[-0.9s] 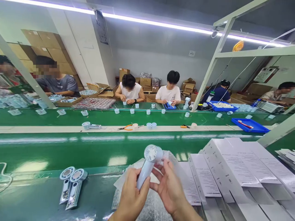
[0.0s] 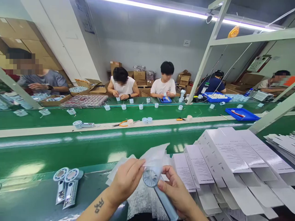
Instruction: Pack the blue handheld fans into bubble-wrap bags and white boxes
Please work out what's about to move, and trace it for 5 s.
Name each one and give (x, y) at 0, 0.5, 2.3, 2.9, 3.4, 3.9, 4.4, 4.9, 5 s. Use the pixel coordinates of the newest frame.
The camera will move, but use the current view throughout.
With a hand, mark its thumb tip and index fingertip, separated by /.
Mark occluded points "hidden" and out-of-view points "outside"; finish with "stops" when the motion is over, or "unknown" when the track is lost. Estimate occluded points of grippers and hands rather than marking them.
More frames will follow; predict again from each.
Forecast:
light blue handheld fan: (159, 190) (160, 177) (164, 200) hidden hidden (136, 152) (141, 152) (151, 156) (149, 159)
bubble-wrap bag: (154, 161) (156, 161) (165, 197) hidden hidden (135, 154) (138, 153) (153, 157) (149, 160)
white cardboard box: (199, 166) (199, 166) (199, 166) (205, 164) (152, 150) (144, 160) (144, 157) (146, 164) (147, 165)
left hand: (143, 169)/(148, 164) (150, 182)/(160, 175) unknown
right hand: (158, 185)/(160, 174) (158, 183)/(162, 167) (180, 191)/(181, 199) (232, 176)/(239, 172) (168, 166)/(160, 163) (146, 165)/(146, 162) (148, 164)/(148, 150) (148, 167)/(152, 150) (148, 167)/(152, 151)

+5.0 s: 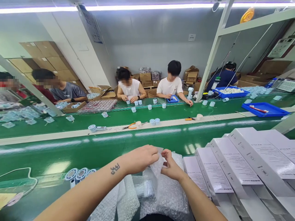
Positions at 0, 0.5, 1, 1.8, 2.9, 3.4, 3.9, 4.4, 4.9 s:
light blue handheld fan: (157, 163) (150, 159) (156, 161) hidden hidden hidden hidden hidden hidden
light blue handheld fan: (91, 174) (91, 174) (91, 174) (91, 174) (91, 174) (91, 174) (91, 174) (91, 174) (85, 193)
bubble-wrap bag: (157, 165) (150, 157) (157, 162) (133, 136) (136, 141) (136, 141) hidden hidden hidden
bubble-wrap bag: hidden hidden hidden hidden (107, 187) (107, 187) (106, 190) (113, 187) (117, 199)
blue fan in bubble wrap: (144, 188) (144, 188) (144, 188) hidden (133, 183) (167, 173) (164, 176) stops
white cardboard box: (156, 169) (151, 169) (157, 163) (135, 141) (137, 153) stops
left hand: (149, 158)/(153, 162) (143, 151)/(144, 158) (154, 174)/(155, 168) (136, 146)/(135, 149) (132, 192)/(133, 178) (164, 183)/(167, 168) (117, 191)/(120, 178) outside/(122, 206) (88, 205)/(89, 211)
right hand: (157, 171)/(161, 154) (157, 169)/(155, 158) (159, 174)/(160, 163) (159, 199)/(160, 189) (166, 195)/(166, 192) (168, 211)/(163, 202) (173, 208)/(172, 197) (112, 216)/(109, 205) (103, 216)/outside

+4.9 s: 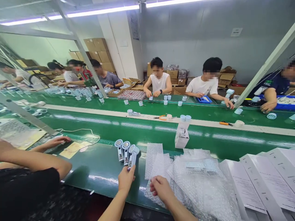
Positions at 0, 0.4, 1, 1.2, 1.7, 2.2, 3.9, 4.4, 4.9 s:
light blue handheld fan: (132, 157) (175, 179) outside outside outside outside hidden hidden hidden
bubble-wrap bag: (159, 169) (159, 177) (162, 188) (161, 195) (173, 212) (187, 218) outside hidden hidden
white cardboard box: (242, 189) (242, 189) (242, 189) (242, 189) (242, 189) (242, 189) (242, 189) (262, 174) (176, 148)
left hand: (135, 166)/(135, 171) (155, 209)/(157, 194) (154, 206)/(157, 204) (150, 190)/(152, 189) outside/(169, 218) outside unknown
right hand: (150, 177)/(150, 182) (173, 176)/(170, 174) outside/(160, 209) outside/(159, 208) outside outside/(190, 219) outside (291, 218)/(275, 201) (185, 158)/(181, 139)

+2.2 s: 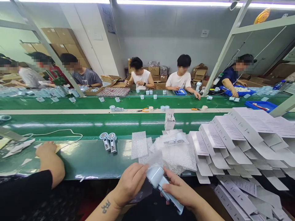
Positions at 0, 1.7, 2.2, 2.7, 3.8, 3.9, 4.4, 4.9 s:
light blue handheld fan: (164, 186) hidden hidden hidden (142, 137) (141, 135) (136, 137) (142, 141)
bubble-wrap bag: (154, 163) (180, 162) hidden hidden (144, 134) (143, 132) (136, 135) (143, 139)
white cardboard box: (199, 145) (199, 145) (207, 135) (153, 129) (141, 146) (141, 146) (142, 144) (143, 144)
right hand: (161, 189)/(159, 167) (188, 156)/(188, 158) (215, 152)/(210, 147) (158, 132)/(154, 120) (145, 146)/(142, 135) (146, 146)/(142, 134) (147, 146)/(141, 130) (144, 149)/(140, 137)

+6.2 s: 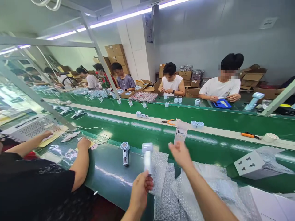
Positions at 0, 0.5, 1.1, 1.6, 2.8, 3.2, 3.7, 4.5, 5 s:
light blue handheld fan: (147, 160) (172, 220) outside outside outside outside (156, 184) (162, 190) (164, 145)
bubble-wrap bag: (159, 172) (154, 170) (157, 195) (162, 213) outside (195, 211) (155, 181) (159, 187) (163, 144)
white cardboard box: (263, 206) (263, 206) (263, 206) (263, 206) outside outside (162, 196) (162, 188) (164, 146)
left hand: (148, 170)/(151, 177) (146, 189)/(151, 190) (146, 209)/(147, 213) outside outside (190, 211)/(182, 189) (138, 186)/(135, 171) (149, 192)/(160, 184) (123, 159)/(120, 158)
right hand: (171, 144)/(175, 141) (173, 210)/(171, 202) outside/(159, 219) outside outside outside (166, 209)/(159, 180) (159, 201)/(160, 180) (165, 157)/(166, 140)

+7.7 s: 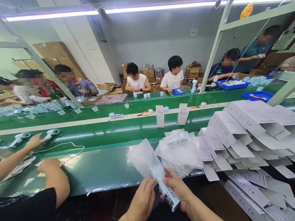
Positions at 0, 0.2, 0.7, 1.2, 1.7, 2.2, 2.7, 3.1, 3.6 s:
light blue handheld fan: (165, 186) (168, 194) (163, 185) (173, 163) (180, 148) (159, 139) (128, 157) (137, 161) (136, 163)
bubble-wrap bag: (145, 160) (147, 168) (162, 186) (172, 163) (179, 148) (156, 138) (125, 158) (137, 161) (136, 163)
white cardboard box: (204, 150) (204, 150) (204, 150) (201, 149) (209, 158) (202, 162) (139, 165) (137, 163) (135, 162)
left hand: (152, 188)/(159, 182) (158, 190)/(164, 186) (155, 180)/(153, 173) unknown
right hand: (161, 179)/(162, 171) (161, 182)/(162, 181) (175, 185)/(171, 176) (205, 159)/(206, 162) (213, 172)/(209, 171) (210, 185)/(214, 181) (143, 170)/(142, 165) (141, 169)/(138, 163) (142, 170)/(136, 158)

